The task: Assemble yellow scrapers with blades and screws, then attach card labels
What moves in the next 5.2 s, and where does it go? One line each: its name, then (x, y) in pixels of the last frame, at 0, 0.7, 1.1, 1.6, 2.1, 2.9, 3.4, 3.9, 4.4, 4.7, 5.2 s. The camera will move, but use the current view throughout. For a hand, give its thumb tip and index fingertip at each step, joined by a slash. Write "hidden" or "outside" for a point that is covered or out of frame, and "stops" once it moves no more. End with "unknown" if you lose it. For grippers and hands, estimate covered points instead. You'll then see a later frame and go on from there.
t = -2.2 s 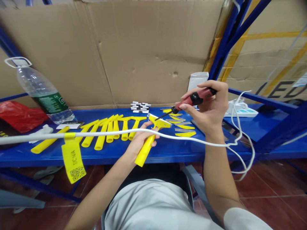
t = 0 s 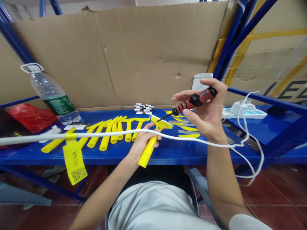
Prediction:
red and black screwdriver: (194, 101) (194, 102) (193, 101) (192, 100) (193, 99) (189, 102) (187, 103) (186, 104) (184, 104) stops
right hand: (179, 116)/(198, 86) (177, 113)/(197, 87) (178, 114)/(199, 83) (179, 113)/(199, 81) (180, 112)/(197, 80) (176, 113)/(190, 87) (176, 116)/(188, 89) (174, 115)/(188, 89) (173, 115)/(185, 90) (174, 117)/(186, 88) (175, 115)/(187, 86)

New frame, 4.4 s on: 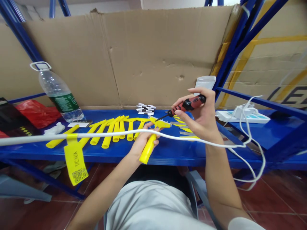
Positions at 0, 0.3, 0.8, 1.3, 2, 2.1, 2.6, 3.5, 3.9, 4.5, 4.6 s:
right hand: (175, 116)/(188, 91) (176, 118)/(189, 90) (178, 116)/(190, 88) (177, 116)/(198, 81) (176, 118)/(192, 87) (176, 118)/(192, 87) (179, 115)/(193, 85) (175, 117)/(191, 86) (175, 117)/(191, 87) stops

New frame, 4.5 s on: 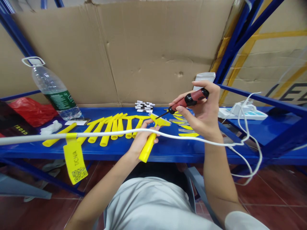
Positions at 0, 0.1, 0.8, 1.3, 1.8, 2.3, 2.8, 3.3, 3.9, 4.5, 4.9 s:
red and black screwdriver: (188, 100) (188, 100) (185, 104) (172, 115) (166, 132) (161, 131) stops
yellow scraper with blade: (151, 139) (151, 139) (148, 136) (145, 133) (134, 127) (115, 119) (113, 119) (118, 121) (129, 127) stops
black and white card label: hidden hidden hidden hidden hidden hidden hidden (145, 94) (148, 108) (146, 108) (153, 104)
left hand: (161, 127)/(154, 121) (161, 126)/(154, 121) (156, 123)/(149, 116) (150, 123)/(142, 113) (138, 114)/(131, 108) (115, 107)/(110, 105) (115, 107)/(111, 104) (117, 105)/(114, 104) (141, 114)/(136, 117) (137, 111)/(134, 112) (133, 108)/(133, 110)
right hand: (175, 112)/(190, 84) (175, 112)/(191, 85) (178, 108)/(174, 102) (175, 117)/(164, 114) (176, 132)/(164, 136) (162, 115)/(156, 113) (148, 107)/(148, 104) (155, 95)/(151, 94) (156, 112)/(163, 101) (157, 113)/(161, 114) (168, 104)/(168, 107)

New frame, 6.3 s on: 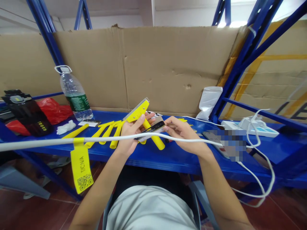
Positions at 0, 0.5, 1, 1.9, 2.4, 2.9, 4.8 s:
yellow scraper with blade: (148, 127) (159, 140) (172, 141) (158, 124) (159, 126) (156, 124) hidden
black and white card label: (152, 129) (156, 125) (158, 120) (146, 117) (146, 116) (144, 110) hidden
left hand: (146, 113)/(147, 112) (156, 130)/(152, 121) unknown
right hand: (163, 128)/(163, 130) (165, 123)/(168, 124) (169, 116)/(173, 118) (155, 131)/(150, 118) (157, 130)/(151, 117) unknown

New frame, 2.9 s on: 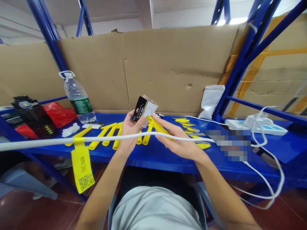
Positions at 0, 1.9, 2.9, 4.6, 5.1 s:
yellow scraper with blade: (156, 125) hidden hidden (85, 134) (85, 134)
black and white card label: (144, 111) hidden hidden (95, 124) (95, 124)
yellow scraper handle: (99, 137) (99, 137) (106, 118) (167, 129) (167, 130)
yellow blade clamp plate: (203, 146) (203, 146) (203, 146) (203, 146) (191, 147)
left hand: (146, 116)/(140, 111) (100, 118)/(90, 117) (107, 118)/(105, 115) (178, 132)/(170, 125) (177, 132)/(172, 126)

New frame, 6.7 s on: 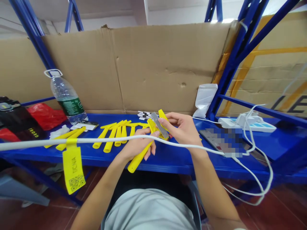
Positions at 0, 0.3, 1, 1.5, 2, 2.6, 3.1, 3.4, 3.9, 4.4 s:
yellow scraper handle: (144, 149) (142, 149) (139, 150) (139, 151) (139, 153) (140, 150) stops
gray metal blade: (160, 125) (159, 127) (154, 128) (154, 128) (150, 125) (152, 120) (152, 118) (152, 119) (154, 118) (155, 118)
yellow blade clamp plate: (164, 119) (162, 120) (168, 116) (174, 107) (157, 128) (152, 128) stops
left hand: (162, 133)/(157, 140) (163, 135)/(155, 145) (161, 133)/(151, 148) (160, 135)/(150, 150) (161, 137)/(151, 151) (162, 134)/(151, 143) stops
right hand: (156, 120)/(157, 121) (156, 121)/(157, 123) (163, 113)/(167, 114) (168, 110)/(168, 114) (152, 127)/(156, 130) (151, 129)/(152, 126) (151, 126)/(152, 126) (152, 127)/(152, 126) (153, 126)/(154, 125) (154, 126)/(157, 126)

